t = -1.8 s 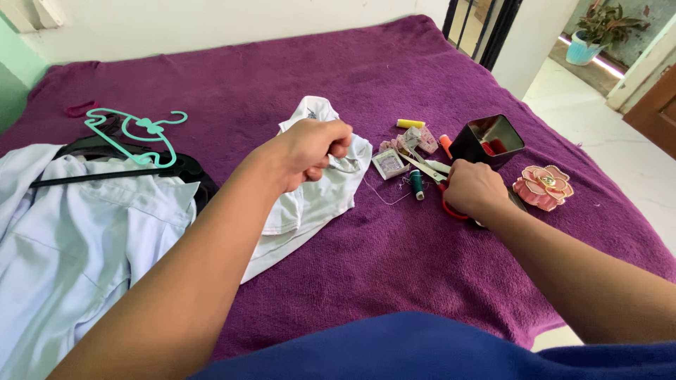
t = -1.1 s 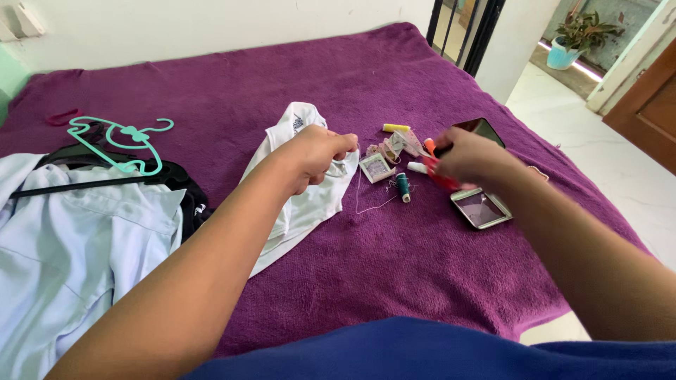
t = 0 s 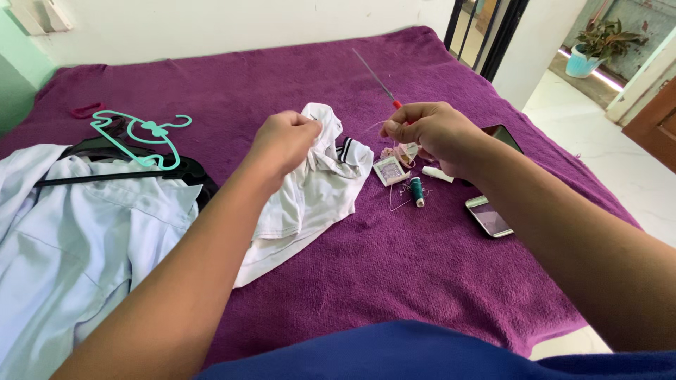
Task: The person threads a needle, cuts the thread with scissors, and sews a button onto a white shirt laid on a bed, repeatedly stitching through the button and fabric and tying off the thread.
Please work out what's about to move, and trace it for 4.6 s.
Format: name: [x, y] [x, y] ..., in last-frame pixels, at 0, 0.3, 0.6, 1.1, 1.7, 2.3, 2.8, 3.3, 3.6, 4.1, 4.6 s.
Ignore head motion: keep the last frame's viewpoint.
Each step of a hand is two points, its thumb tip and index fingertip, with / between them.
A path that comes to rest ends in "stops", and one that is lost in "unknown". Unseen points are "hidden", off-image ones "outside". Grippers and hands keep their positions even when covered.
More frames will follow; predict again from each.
red-handled scissors: [394, 101] [393, 96] [393, 99] [406, 121] [392, 102] [382, 115] [393, 111] [405, 106] [402, 112] [409, 131] [403, 138]
needle with white thread: [375, 127] [381, 146] [381, 145] [374, 133] [376, 123] [367, 118] [383, 130] [382, 124] [381, 155] [325, 130] [318, 136]
left hand: [320, 126]/[318, 132] [363, 124]/[378, 146] [362, 99]/[370, 101] [374, 104]/[359, 74] [380, 106]/[356, 89] [362, 80]/[347, 83] [378, 141]/[373, 134] [379, 134]/[372, 121] [386, 140]/[391, 116] [327, 126]/[331, 95] [318, 126]/[323, 96]
right hand: [388, 127]/[385, 133] [381, 127]/[379, 134] [376, 138]/[379, 144] [397, 120]/[383, 121] [388, 89]/[382, 101] [373, 113]/[370, 126] [380, 98]/[377, 113] [396, 87]/[387, 108] [398, 93]/[387, 109] [427, 132]/[404, 138] [442, 146]/[398, 153]

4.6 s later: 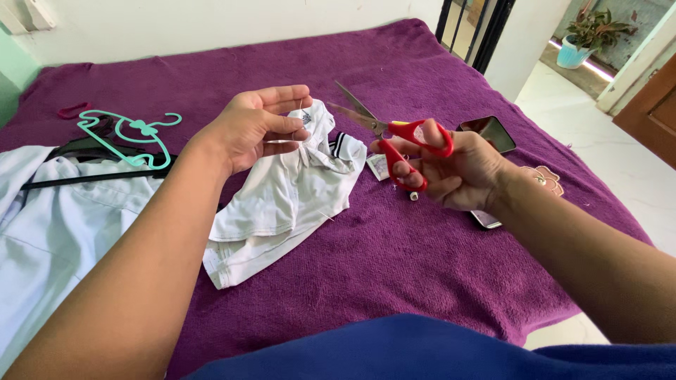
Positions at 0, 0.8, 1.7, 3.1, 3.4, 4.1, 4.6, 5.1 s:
red-handled scissors: [387, 132] [365, 131] [427, 176] [447, 202] [447, 202] hidden hidden hidden
needle with white thread: [302, 132] [314, 132] [406, 147] [372, 137] [376, 138] [319, 130] [306, 129] [290, 138]
left hand: [301, 122]/[306, 91] [311, 127]/[319, 107] [417, 125]/[404, 109] [312, 121]/[316, 121] [308, 124]/[312, 122] [296, 140]/[298, 132] [288, 135]/[295, 144] [280, 137]/[291, 151]
right hand: [425, 139]/[383, 148] [390, 128]/[361, 147] [430, 187]/[431, 182] [410, 122]/[393, 121] [411, 128]/[394, 118] [307, 124]/[318, 139] [298, 128]/[304, 137] [290, 137]/[291, 147]

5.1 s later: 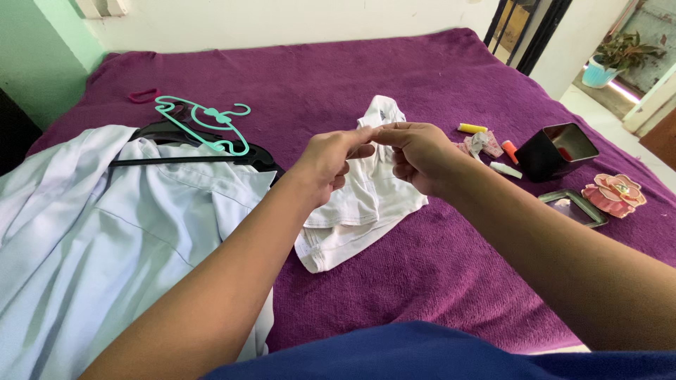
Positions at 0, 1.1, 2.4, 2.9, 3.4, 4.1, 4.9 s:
left hand: [369, 129]/[370, 144] [359, 123]/[363, 133] [365, 134]/[367, 142] [352, 118]/[359, 127] [372, 133]/[369, 147] [365, 145]/[362, 146] [370, 123]/[367, 130]
right hand: [375, 130]/[374, 140] [377, 128]/[367, 132] [375, 132]/[370, 135] [383, 126]/[381, 129] [376, 131]/[372, 136] [375, 151]/[373, 153] [386, 130]/[381, 136]

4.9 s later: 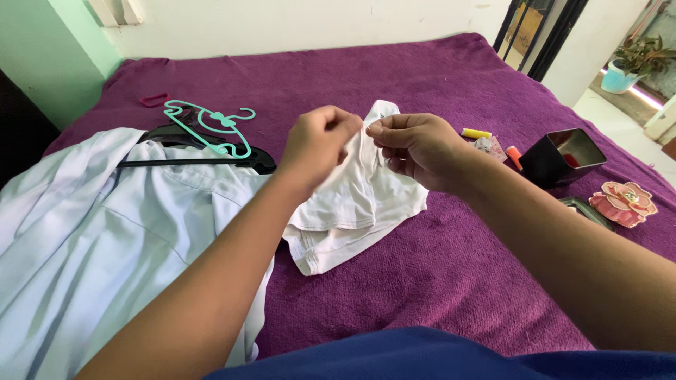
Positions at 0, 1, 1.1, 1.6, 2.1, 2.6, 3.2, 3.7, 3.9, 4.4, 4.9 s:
red-handled scissors: hidden hidden hidden hidden hidden hidden hidden hidden hidden [515, 212] [499, 198]
needle with white thread: [364, 129] [363, 160] [363, 162] [387, 151] [364, 133] [360, 140] [353, 135] [388, 134] [403, 143] [429, 132] [466, 133]
left hand: [357, 124]/[356, 130] [257, 138]/[289, 131] [248, 135]/[291, 129] [366, 170]/[366, 176] [286, 120]/[304, 115] [287, 125]/[290, 112] [322, 116]/[311, 107] [380, 128]/[368, 113] [394, 134]/[379, 118] [419, 128]/[418, 127] [462, 131]/[463, 132]
right hand: [374, 130]/[369, 137] [422, 131]/[416, 125] [422, 128]/[412, 128] [428, 99]/[412, 105] [440, 119]/[428, 123] [440, 127]/[426, 133] [434, 138]/[423, 148] [404, 127]/[390, 146] [405, 117]/[397, 134] [462, 149]/[463, 147] [501, 212]/[523, 195]

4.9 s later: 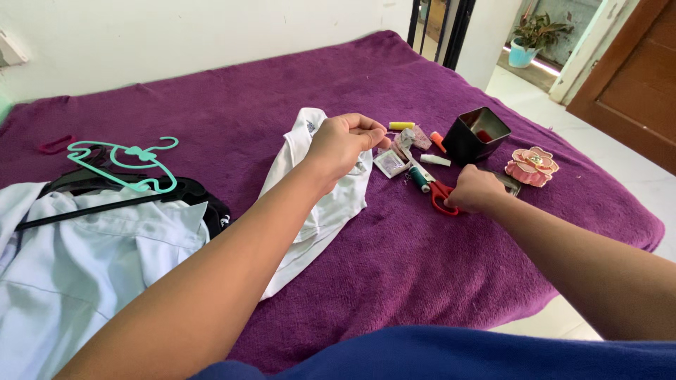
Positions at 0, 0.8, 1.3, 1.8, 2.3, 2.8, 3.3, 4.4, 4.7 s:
red-handled scissors: [434, 187] [437, 184] [388, 158] [346, 152] [341, 151] [388, 136] [426, 167] hidden hidden
needle with white thread: [387, 133] [398, 149] [345, 141] [297, 132] [306, 120] [359, 105] [377, 105] [344, 162] [329, 157]
left hand: [382, 132]/[384, 133] [393, 144]/[394, 151] [339, 140]/[343, 150] [290, 130]/[295, 135] [296, 116]/[302, 121] [351, 103]/[357, 109] [372, 105]/[378, 108] [311, 107]/[315, 109] [280, 140]/[286, 146]
right hand: [439, 200]/[457, 181] [435, 199]/[452, 201] [391, 168]/[384, 162] [359, 160]/[343, 161] [359, 161]/[350, 174] [401, 147]/[390, 161] [429, 179]/[439, 169] [383, 154]/[369, 156] [381, 144]/[364, 146]

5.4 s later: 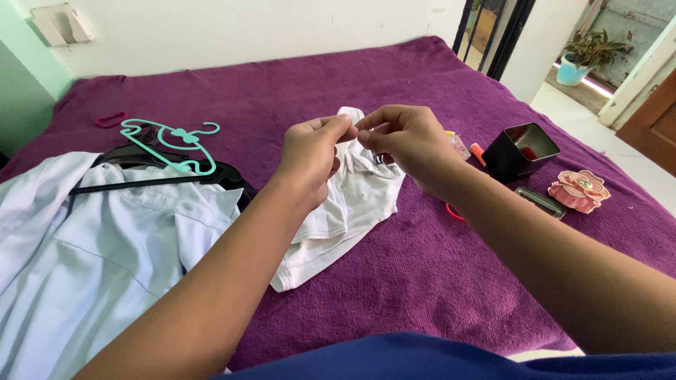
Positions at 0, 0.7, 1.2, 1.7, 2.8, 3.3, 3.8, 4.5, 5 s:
needle with white thread: [356, 131] [356, 133] [350, 148] [358, 133] [382, 149] [371, 152] [367, 164] [353, 148] [362, 149]
left hand: [345, 117]/[352, 130] [351, 128]/[355, 141] [341, 144]/[340, 145] [350, 134]/[346, 135] [377, 139]/[372, 151] [368, 147]/[366, 149] [365, 163]/[359, 167] [346, 138]/[352, 138] [360, 149]/[365, 158]
right hand: [360, 135]/[357, 131] [363, 135]/[362, 137] [360, 156]/[359, 154] [368, 130]/[365, 132] [384, 150]/[380, 153] [380, 160]/[380, 161] [374, 165]/[370, 168] [358, 158]/[356, 152] [365, 139]/[363, 145]

